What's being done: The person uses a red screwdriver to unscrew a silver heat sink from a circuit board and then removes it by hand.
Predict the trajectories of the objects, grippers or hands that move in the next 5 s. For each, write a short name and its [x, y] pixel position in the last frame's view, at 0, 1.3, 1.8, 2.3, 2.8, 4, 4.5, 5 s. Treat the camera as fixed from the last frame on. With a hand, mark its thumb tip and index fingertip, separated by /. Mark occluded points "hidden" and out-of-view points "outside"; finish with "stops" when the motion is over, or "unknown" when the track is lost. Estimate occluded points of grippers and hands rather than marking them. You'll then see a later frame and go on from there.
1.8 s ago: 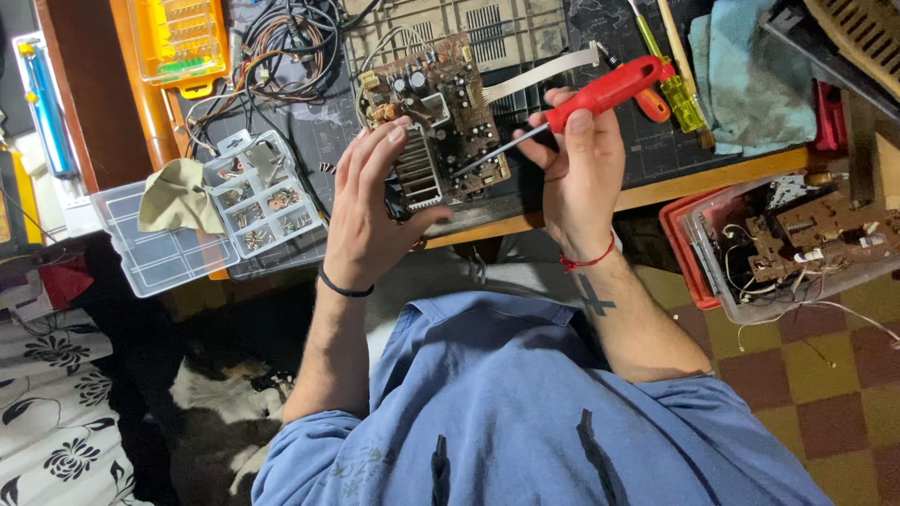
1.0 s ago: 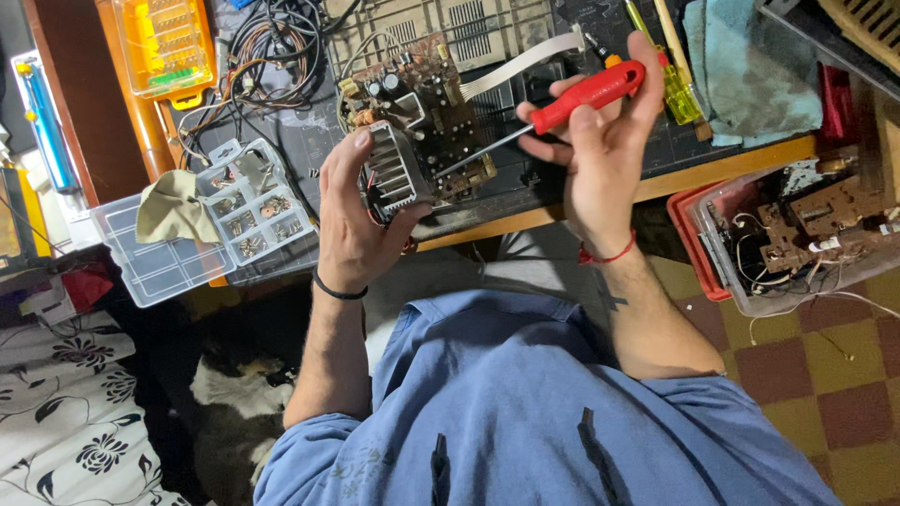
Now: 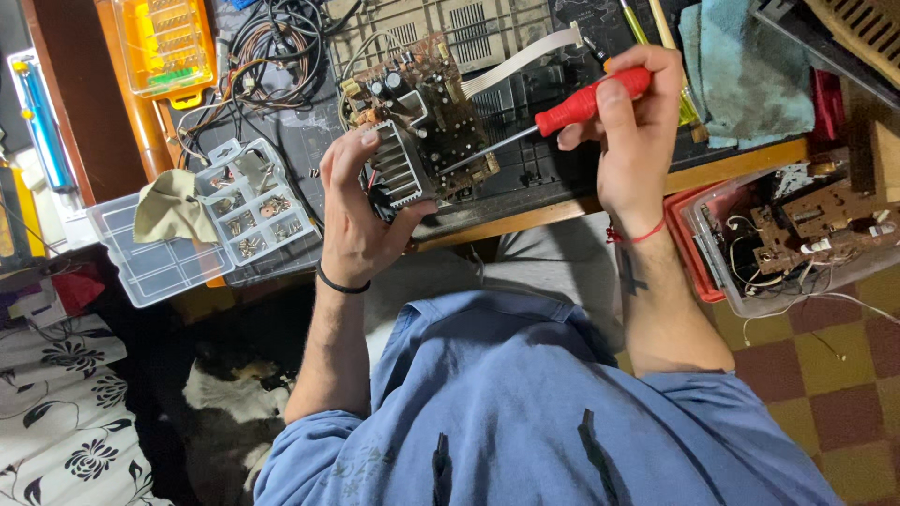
red-handled screwdriver: [554, 119] [551, 127] [552, 131] [550, 131] [553, 141] [553, 141] [551, 144] [543, 134]
right hand: [605, 83]/[615, 71] [606, 96]/[594, 89] [561, 143]/[578, 109] [567, 117]/[586, 116] [572, 116]/[568, 126] [575, 159]/[582, 114] [552, 173]/[566, 132] [528, 138]/[540, 120]

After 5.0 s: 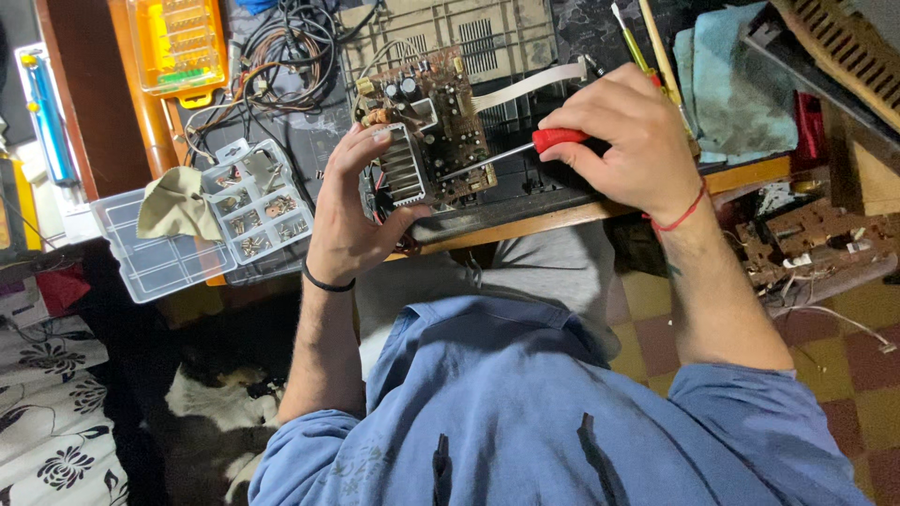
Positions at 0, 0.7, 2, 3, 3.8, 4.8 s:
right hand: [533, 144]/[544, 128] [536, 158]/[547, 152] [535, 180]/[549, 151] [526, 167]/[539, 162] [521, 176]/[538, 148] [532, 186]/[547, 151]

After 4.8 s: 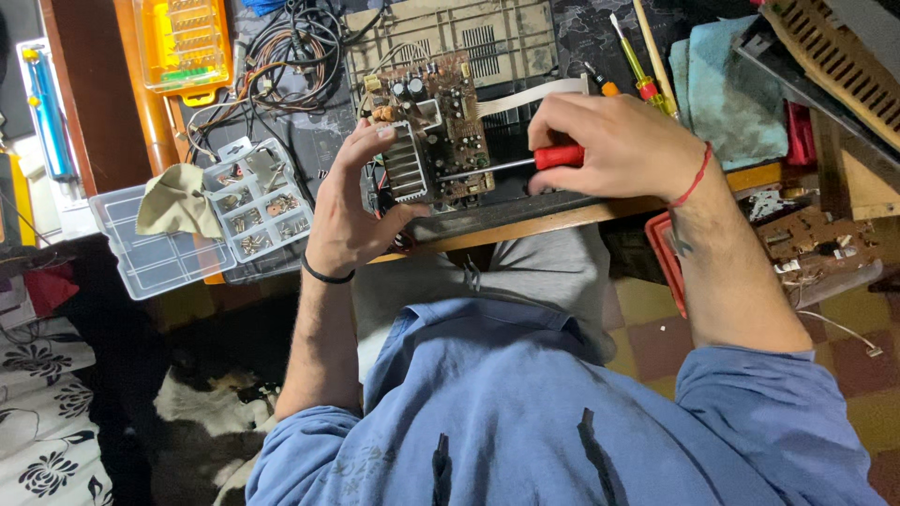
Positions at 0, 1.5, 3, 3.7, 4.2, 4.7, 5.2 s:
right hand: [534, 185]/[549, 150] [538, 151]/[544, 141] [534, 165]/[542, 152] [516, 157]/[529, 148] [523, 173]/[536, 154] [523, 166]/[527, 154] [524, 170]/[502, 156]

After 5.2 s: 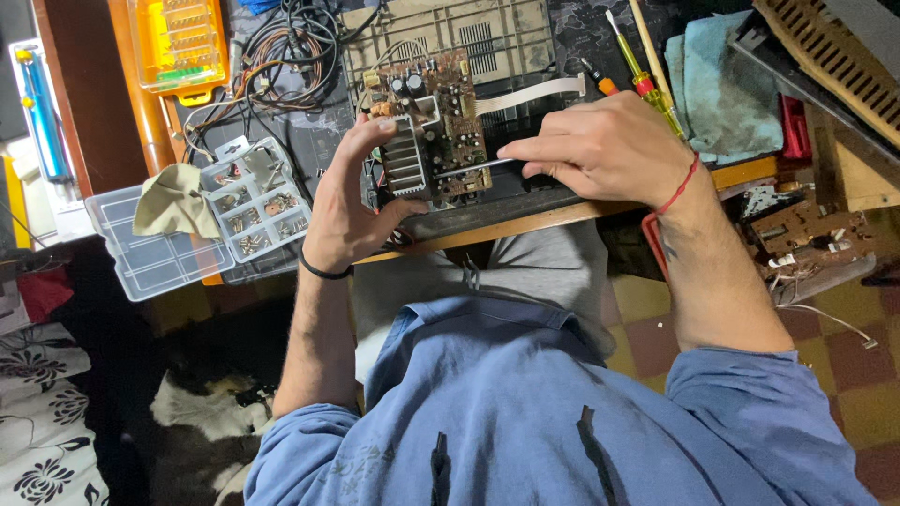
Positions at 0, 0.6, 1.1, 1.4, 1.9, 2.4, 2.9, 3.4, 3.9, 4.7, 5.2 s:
red-handled screwdriver: [541, 155] [541, 155] [544, 151] [541, 155] [552, 147] [534, 165] [537, 169] [636, 180] [660, 161] [644, 126] [604, 127]
left hand: [425, 203]/[389, 128] [426, 200]/[389, 125] [427, 201]/[388, 133] [427, 203]/[388, 128] [423, 197]/[386, 133] [431, 197]/[389, 125] [426, 220]/[364, 156] [554, 249]/[567, 228] [603, 110]/[601, 109] [600, 141]/[613, 125] [578, 171]/[588, 149]
right hand: [524, 164]/[502, 151] [524, 163]/[503, 150] [523, 163]/[505, 142] [524, 164]/[501, 151] [535, 158]/[516, 139] [524, 171]/[507, 148] [525, 183]/[522, 148] [624, 182]/[643, 168] [649, 161]/[670, 146] [632, 132]/[655, 108] [598, 135]/[608, 119]

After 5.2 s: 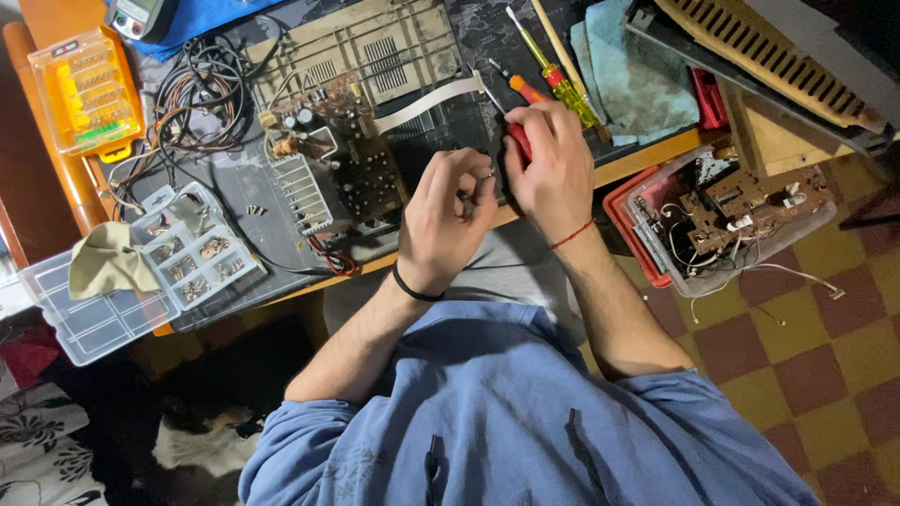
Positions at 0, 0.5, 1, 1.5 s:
left hand: [486, 179]/[487, 158] [461, 197]/[458, 179] [420, 242]/[412, 226] [345, 224]/[287, 145]
right hand: [509, 136]/[513, 120] [473, 200]/[466, 194] [443, 180]/[425, 188] [392, 164]/[379, 166]

